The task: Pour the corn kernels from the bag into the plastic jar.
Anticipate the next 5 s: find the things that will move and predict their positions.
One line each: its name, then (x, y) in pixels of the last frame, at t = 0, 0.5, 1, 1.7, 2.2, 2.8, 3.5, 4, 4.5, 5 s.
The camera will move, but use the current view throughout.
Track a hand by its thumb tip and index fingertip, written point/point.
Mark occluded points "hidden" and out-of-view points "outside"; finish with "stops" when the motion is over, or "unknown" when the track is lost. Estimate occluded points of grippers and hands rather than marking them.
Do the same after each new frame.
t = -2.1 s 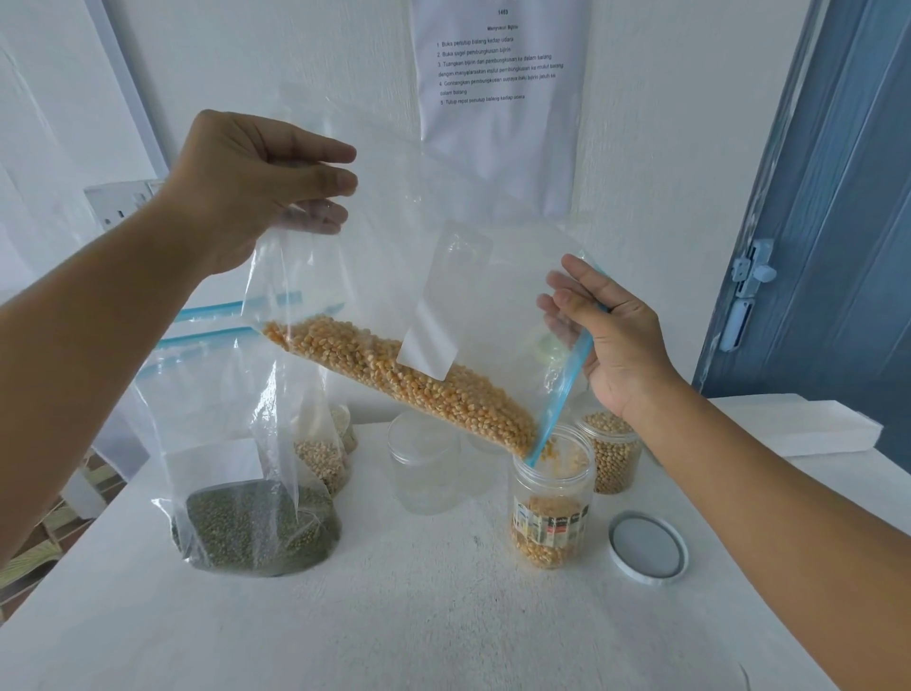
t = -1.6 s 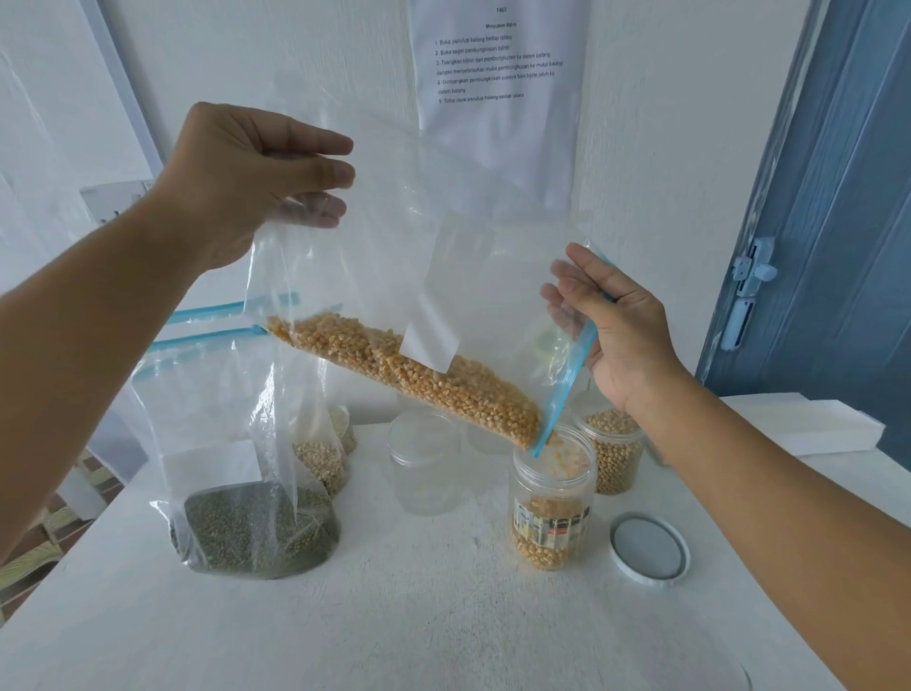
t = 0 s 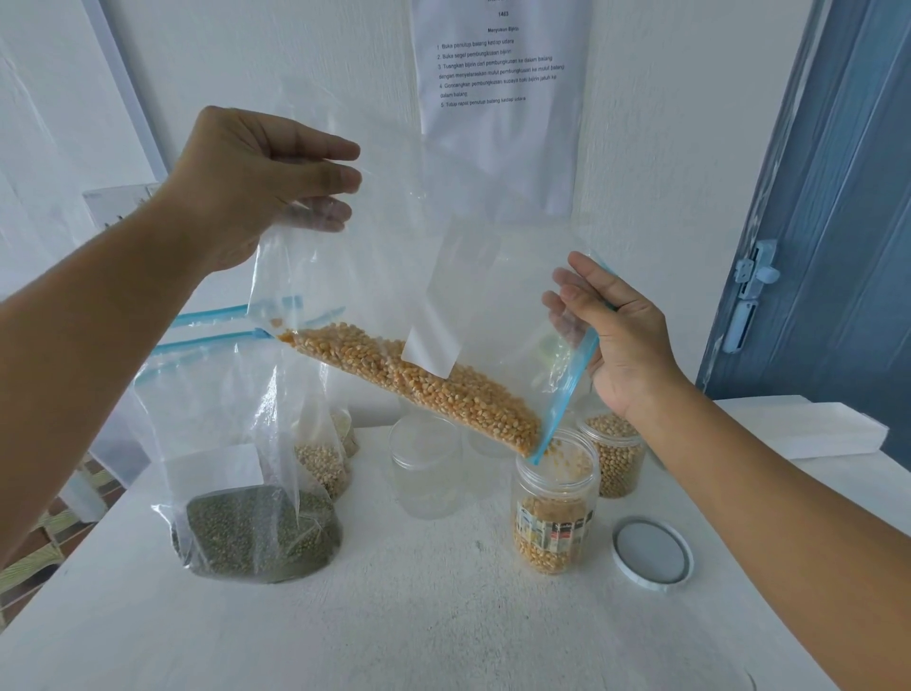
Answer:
left hand: (353, 179)/(350, 155) (355, 179)/(352, 155) (358, 180)/(358, 156) (361, 179)/(359, 154) (362, 177)/(361, 153) (363, 173)/(360, 148) (364, 176)/(361, 151) (363, 176)/(361, 154) (363, 176)/(359, 151) (373, 174)/(368, 149)

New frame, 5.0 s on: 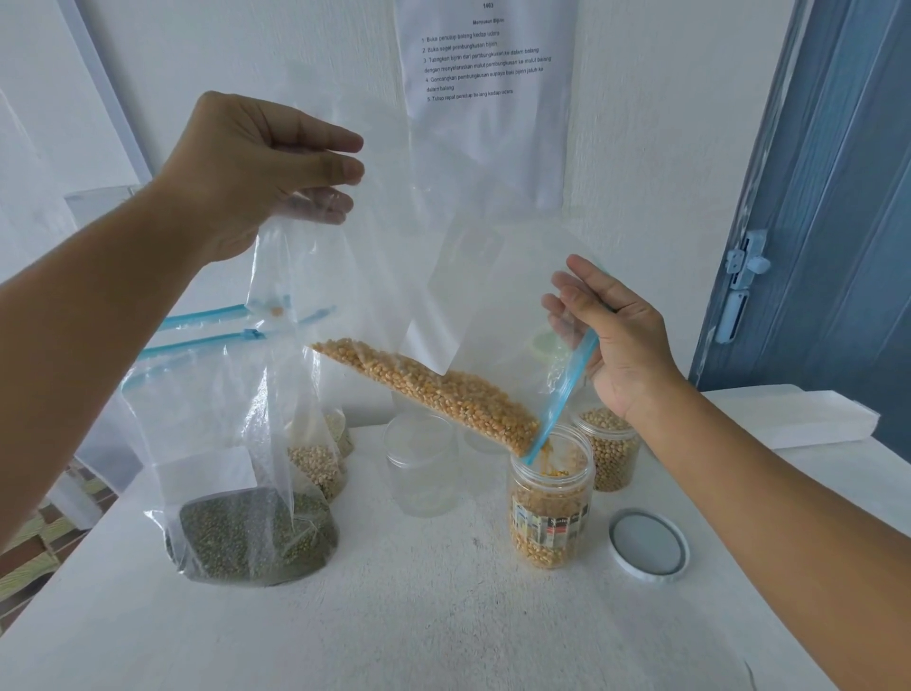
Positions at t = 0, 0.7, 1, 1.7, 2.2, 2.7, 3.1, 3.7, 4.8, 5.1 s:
clear zip bag with blue seal: (423, 289) (425, 287) (424, 285) (429, 285) (431, 287) (436, 287) (436, 286) (438, 277) (447, 301) (448, 303)
left hand: (356, 170)/(351, 145) (356, 169)/(352, 145) (356, 167)/(352, 145) (368, 162)/(365, 138) (375, 163)/(371, 139) (382, 161)/(377, 136) (379, 154)/(375, 132) (389, 153)/(385, 128) (347, 254)/(376, 198) (337, 267)/(378, 227)
right hand: (564, 294)/(568, 265) (563, 295)/(568, 267) (562, 295)/(564, 266) (566, 293)/(570, 267) (568, 298)/(572, 273) (571, 299)/(576, 275) (574, 297)/(578, 272) (574, 298)/(579, 273) (578, 316)/(581, 290) (577, 320)/(577, 294)

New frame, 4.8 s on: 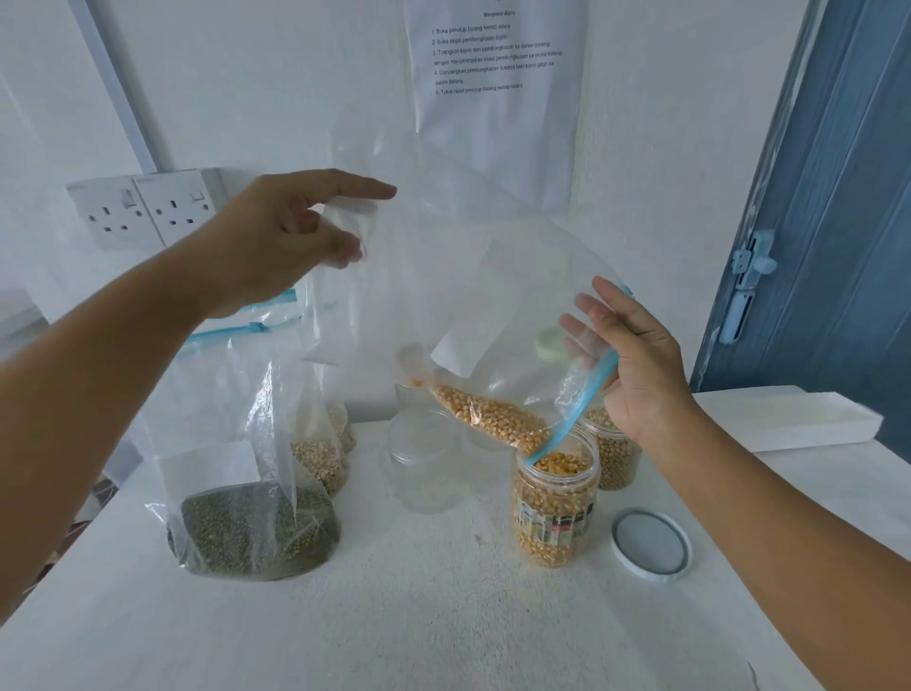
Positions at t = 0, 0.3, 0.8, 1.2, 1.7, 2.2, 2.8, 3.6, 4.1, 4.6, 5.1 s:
clear zip bag with blue seal: (455, 296) (457, 299) (458, 317) (464, 297) (473, 271) (480, 260) (480, 271) (479, 279) (476, 286) (477, 282) (506, 271)
left hand: (356, 248)/(387, 191) (346, 260)/(389, 220) (359, 308)/(378, 300) (358, 248)/(400, 238) (387, 194)/(427, 179) (396, 183)/(434, 160) (384, 202)/(415, 187) (401, 213)/(422, 199) (405, 292)/(412, 243) (444, 357)/(449, 358) (428, 341)/(439, 325)
right hand: (587, 313)/(590, 287) (585, 318)/(586, 291) (584, 323)/(581, 296) (592, 315)/(593, 289) (602, 311)/(607, 282) (565, 366)/(558, 352) (578, 366)/(565, 346) (565, 382)/(556, 347) (567, 384)/(558, 352) (568, 387)/(558, 354) (587, 388)/(580, 356)

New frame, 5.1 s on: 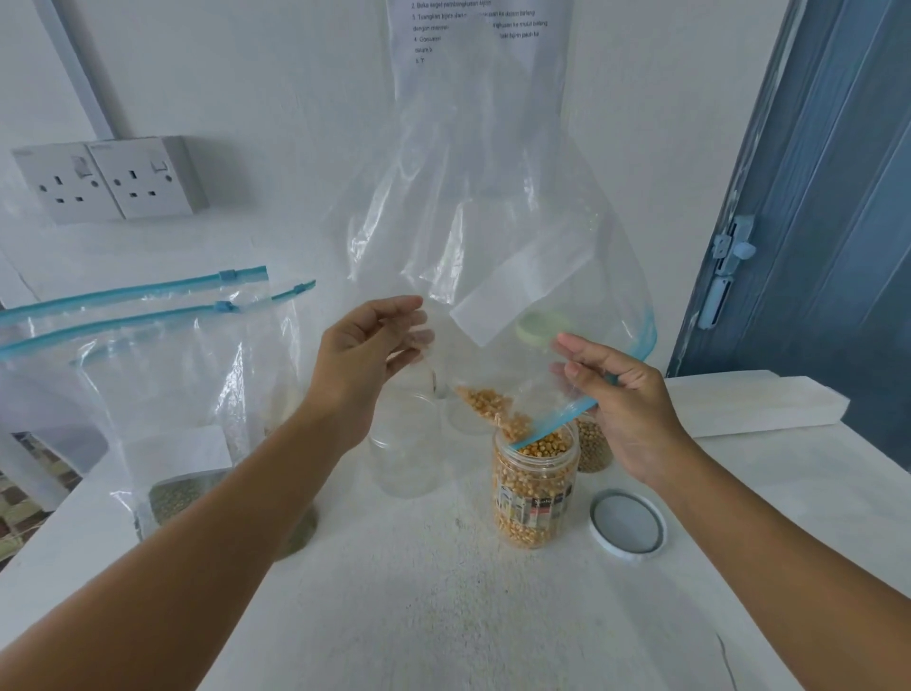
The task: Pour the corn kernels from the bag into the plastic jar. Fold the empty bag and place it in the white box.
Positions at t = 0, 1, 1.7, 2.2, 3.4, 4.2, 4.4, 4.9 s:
clear zip bag with blue seal: (487, 249) (511, 259) (528, 306) (531, 301) (526, 292) (541, 286) (516, 290) (468, 260)
left hand: (406, 322)/(417, 305) (467, 377)/(487, 362) (495, 389)/(516, 374) (508, 388)/(531, 375) (514, 394)/(524, 382) (438, 185)/(463, 218) (484, 154)/(482, 233) (414, 230)/(438, 219)
right hand: (568, 371)/(561, 338) (576, 376)/(573, 344) (574, 391)/(587, 344) (561, 397)/(583, 343) (586, 360)/(585, 340) (554, 248)/(527, 194) (552, 237)/(522, 197) (560, 227)/(525, 219)

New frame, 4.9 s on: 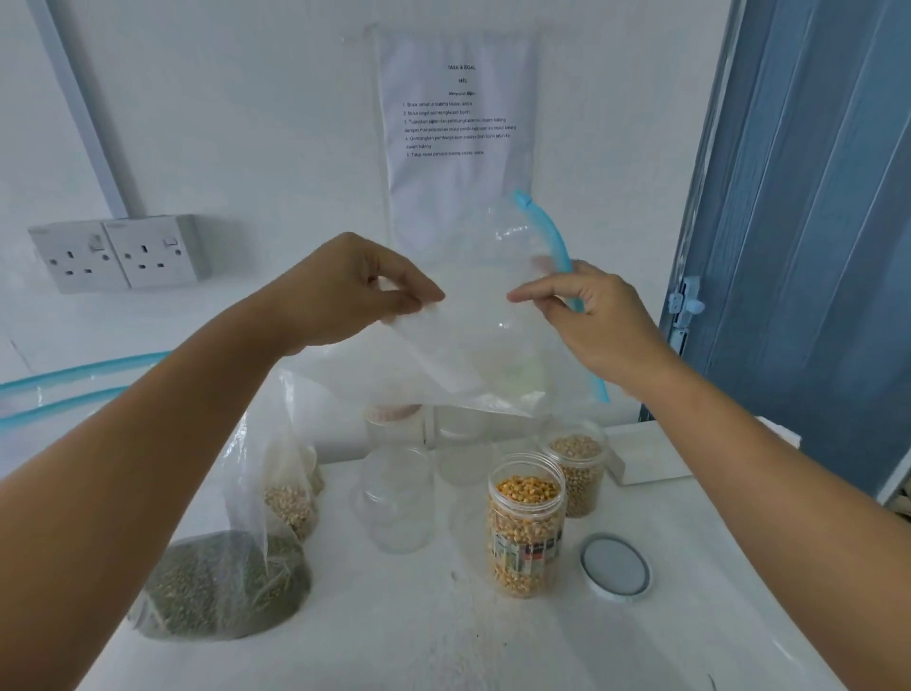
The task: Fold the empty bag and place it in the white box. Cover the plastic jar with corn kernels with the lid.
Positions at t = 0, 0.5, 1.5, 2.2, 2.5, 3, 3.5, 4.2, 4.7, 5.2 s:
clear zip bag with blue seal: (463, 328) (509, 276) (759, 546) (815, 598) (799, 594) (787, 593) (802, 593) (826, 607) stops
long white cardboard box: (690, 449) (690, 449) (690, 449) (690, 449) (690, 449) (707, 430) (727, 460) stops
left hand: (416, 304)/(438, 295) (430, 235)/(441, 211) (709, 480)/(694, 453) (765, 580)/(732, 550) (707, 501)/(686, 469) (657, 448)/(663, 429) (675, 479)/(681, 457) (899, 657)/(787, 554) (902, 652)/(790, 554) (750, 497)/(679, 450)
right hand: (539, 298)/(510, 293) (591, 322)/(588, 289) (810, 458)/(784, 438) (849, 526)/(822, 510) (847, 526)/(825, 513) (843, 520)/(814, 503) (838, 501)/(816, 491) (861, 594)/(802, 540) (850, 600)/(801, 540) (796, 502)/(753, 452)

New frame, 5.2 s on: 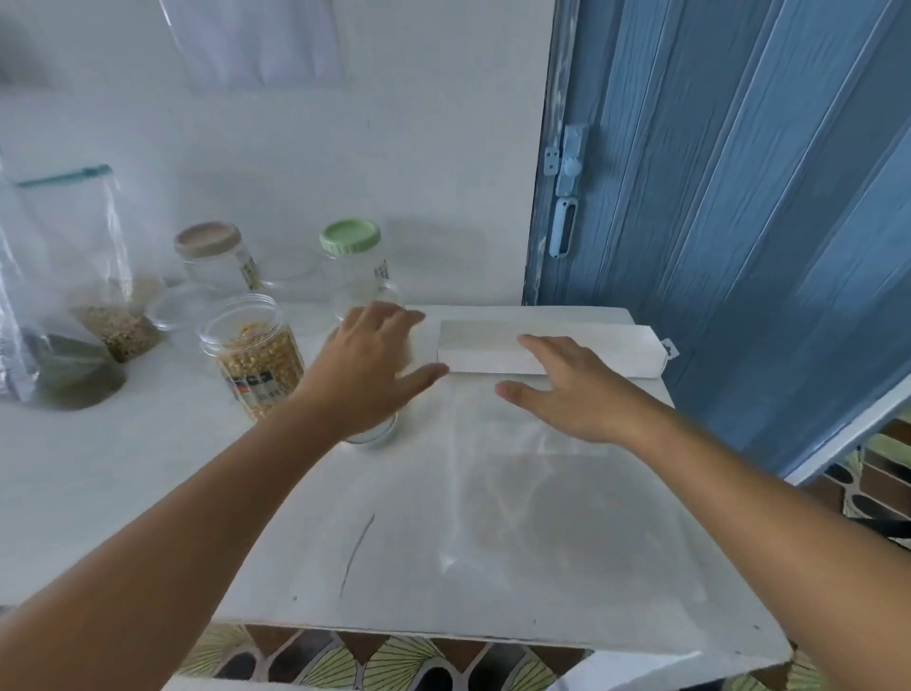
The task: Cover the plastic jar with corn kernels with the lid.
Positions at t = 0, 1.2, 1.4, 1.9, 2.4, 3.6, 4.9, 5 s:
labelled clear plastic jar: (256, 362) (260, 365) (260, 365) (264, 367) (270, 371) (273, 371) (285, 324) (290, 322)
pale grey jar lid: (370, 427) (363, 416) (327, 375) (240, 292) (234, 317) (244, 320) (267, 277) (273, 275)
left hand: (443, 367)/(416, 315) (234, 354)/(245, 305) (231, 354)/(247, 304) (239, 364)/(250, 307) (247, 369)/(250, 305) (251, 369)/(249, 309) (192, 342)/(186, 299) (201, 343)/(193, 299)
right hand: (501, 382)/(520, 333) (328, 448)/(388, 387) (296, 416)/(349, 340) (192, 323)/(258, 261) (198, 353)/(238, 287) (204, 336)/(276, 306) (250, 308)/(277, 268) (254, 305)/(281, 266)

